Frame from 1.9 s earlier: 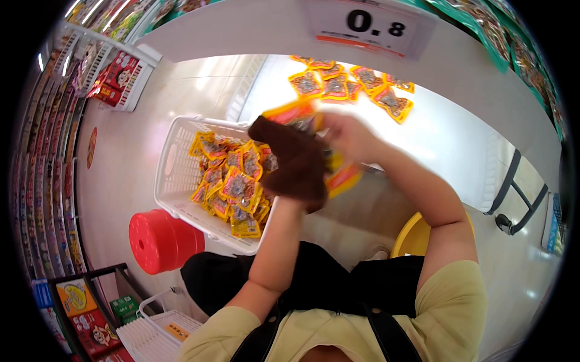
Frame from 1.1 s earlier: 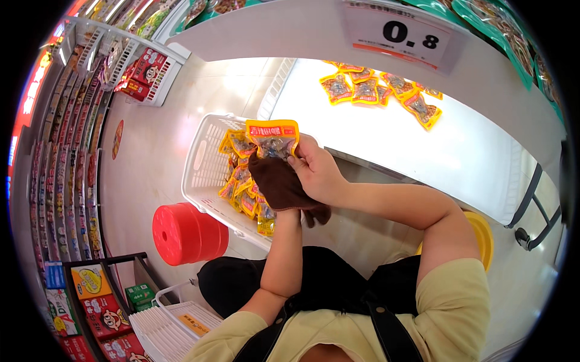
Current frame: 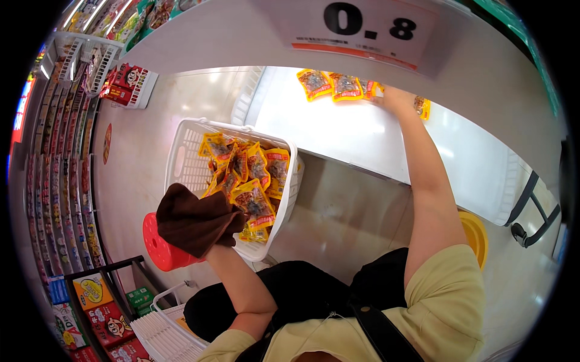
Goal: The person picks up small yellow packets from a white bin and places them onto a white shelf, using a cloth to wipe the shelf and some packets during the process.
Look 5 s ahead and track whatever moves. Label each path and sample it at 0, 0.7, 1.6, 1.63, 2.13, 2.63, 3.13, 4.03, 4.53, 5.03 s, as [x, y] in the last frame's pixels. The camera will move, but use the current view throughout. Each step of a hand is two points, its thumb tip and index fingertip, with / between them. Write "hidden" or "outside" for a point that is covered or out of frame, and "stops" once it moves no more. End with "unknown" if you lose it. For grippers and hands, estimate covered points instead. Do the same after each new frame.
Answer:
brown cloth: [195, 220] [212, 206] [292, 182] [294, 186] [283, 180] [286, 189] [225, 198] [206, 258] [228, 193] [298, 180]
bunch of yellow snack packets: [412, 104] [399, 107] [359, 174] [362, 169] [300, 150] [299, 172] [259, 174] [258, 204] [258, 204] hidden
bunch of yellow snack packets: [337, 86] [337, 86] [337, 86] [337, 86] [337, 86] [337, 86] [337, 86] [338, 82] [357, 90] [338, 127]
left hand: [190, 212]/[194, 200] [208, 198]/[211, 183] [342, 190]/[320, 154] [341, 190]/[320, 156] [312, 172]/[306, 155] [323, 162]/[317, 144] [233, 180]/[231, 178] [229, 244]/[230, 229] [267, 194]/[269, 197] [326, 175]/[326, 175]
right hand: [381, 103]/[388, 80] [382, 105]/[396, 93] [316, 158]/[327, 153] [318, 154]/[327, 150] [320, 123]/[329, 107] [296, 161]/[301, 161] [244, 176]/[277, 174] [352, 92]/[329, 81] [376, 106]/[363, 94] [381, 128]/[378, 90]

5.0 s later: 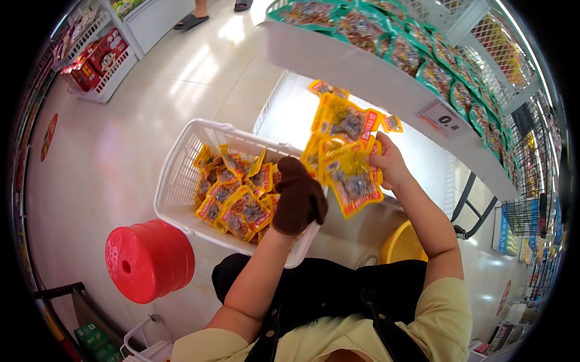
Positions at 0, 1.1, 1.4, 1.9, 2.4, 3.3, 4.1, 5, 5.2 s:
brown cloth: [297, 196] [257, 196] [243, 195] [234, 198] [217, 197] [197, 199] [220, 197] [246, 183] [263, 187]
bunch of yellow snack packets: [344, 154] [287, 183] [274, 179] [270, 176] [281, 186] [281, 186] [281, 186] hidden hidden
yellow snack packet: hidden [257, 148] [257, 148] [257, 148] [265, 147] [272, 172] [272, 172] hidden hidden
bunch of yellow snack packets: [328, 90] [328, 90] [328, 90] [328, 90] [328, 90] [328, 90] [334, 95] [240, 139] [289, 153]
left hand: [325, 193]/[324, 193] [289, 181]/[285, 174] [257, 172]/[250, 167] [261, 178]/[246, 172] [238, 186]/[227, 175] [217, 187]/[211, 191] [250, 199]/[253, 193] [265, 166]/[260, 164] [285, 168]/[279, 166]
right hand: [371, 159]/[368, 132] [304, 182]/[301, 159] [290, 176]/[299, 146] [290, 182]/[285, 151] [276, 149]/[286, 132] [328, 111]/[338, 97] [346, 110]/[348, 107] [289, 167]/[291, 161] [291, 146]/[288, 140]

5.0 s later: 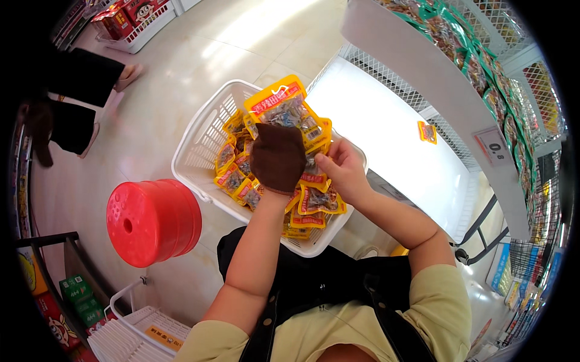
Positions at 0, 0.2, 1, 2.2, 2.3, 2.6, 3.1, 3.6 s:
brown cloth: [277, 158] [295, 166] [260, 171] [236, 152] [237, 154] [225, 157] [247, 158] [279, 170]
bunch of yellow snack packets: [285, 110] [335, 137] [298, 139] [302, 151] [302, 151] [302, 151] [302, 151] hidden
yellow snack packet: [427, 132] [427, 132] [427, 132] hidden hidden [418, 134] [404, 123] [325, 150]
left hand: [301, 145]/[296, 141] [323, 152]/[317, 148] [253, 150]/[276, 137] [259, 145]/[263, 144] [260, 144]/[264, 143] [224, 128]/[244, 128] [261, 138]/[261, 124] [297, 148]/[288, 133]
right hand: [327, 151]/[329, 146] [335, 131]/[330, 123] [285, 147]/[286, 136] [411, 141]/[416, 138] [414, 141]/[419, 139] [411, 143]/[417, 136] [420, 121]/[420, 121] [331, 148]/[326, 139]

